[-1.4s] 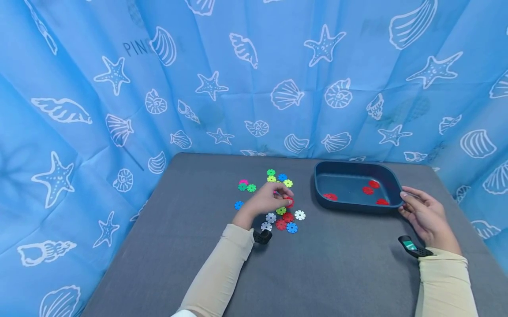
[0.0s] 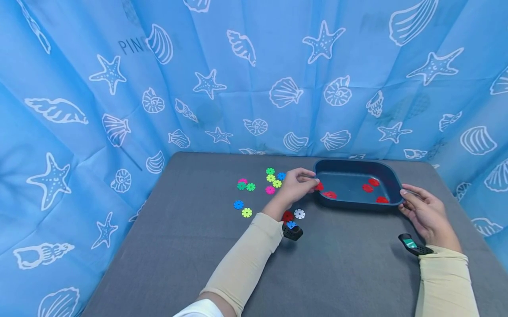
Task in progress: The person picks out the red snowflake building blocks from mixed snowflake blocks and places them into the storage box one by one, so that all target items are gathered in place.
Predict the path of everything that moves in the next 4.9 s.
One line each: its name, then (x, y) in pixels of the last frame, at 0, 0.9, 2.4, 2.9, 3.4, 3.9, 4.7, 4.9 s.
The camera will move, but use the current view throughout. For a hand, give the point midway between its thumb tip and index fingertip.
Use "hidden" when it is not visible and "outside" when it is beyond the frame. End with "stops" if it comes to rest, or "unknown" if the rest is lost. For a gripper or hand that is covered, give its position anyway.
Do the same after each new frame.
red snowflake block: (319, 187) (333, 193) stops
red snowflake block: (287, 217) (287, 217) (287, 217) (288, 216) (287, 214) (302, 199) (325, 194) (325, 194)
left hand: (322, 178) (324, 179) (293, 213) (294, 216) (292, 213) (307, 198) (324, 184) (320, 184)

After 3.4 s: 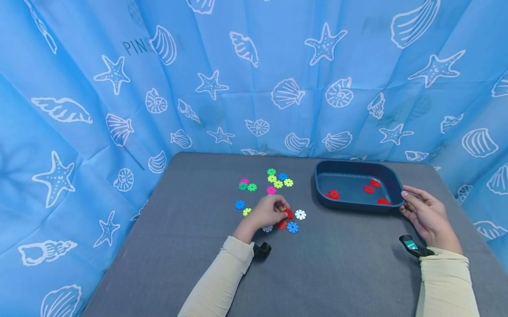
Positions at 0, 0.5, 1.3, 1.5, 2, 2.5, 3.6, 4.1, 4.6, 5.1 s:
red snowflake block: (288, 214) (304, 200) (326, 194) stops
red snowflake block: (282, 225) (282, 225) (282, 225) (282, 225) (282, 225) (282, 225) (283, 224) (299, 208) (321, 190) (323, 192)
left hand: (293, 213) (308, 199) (325, 185) (322, 184) (301, 194) (290, 217) (292, 222) (307, 207) (325, 185) (327, 182)

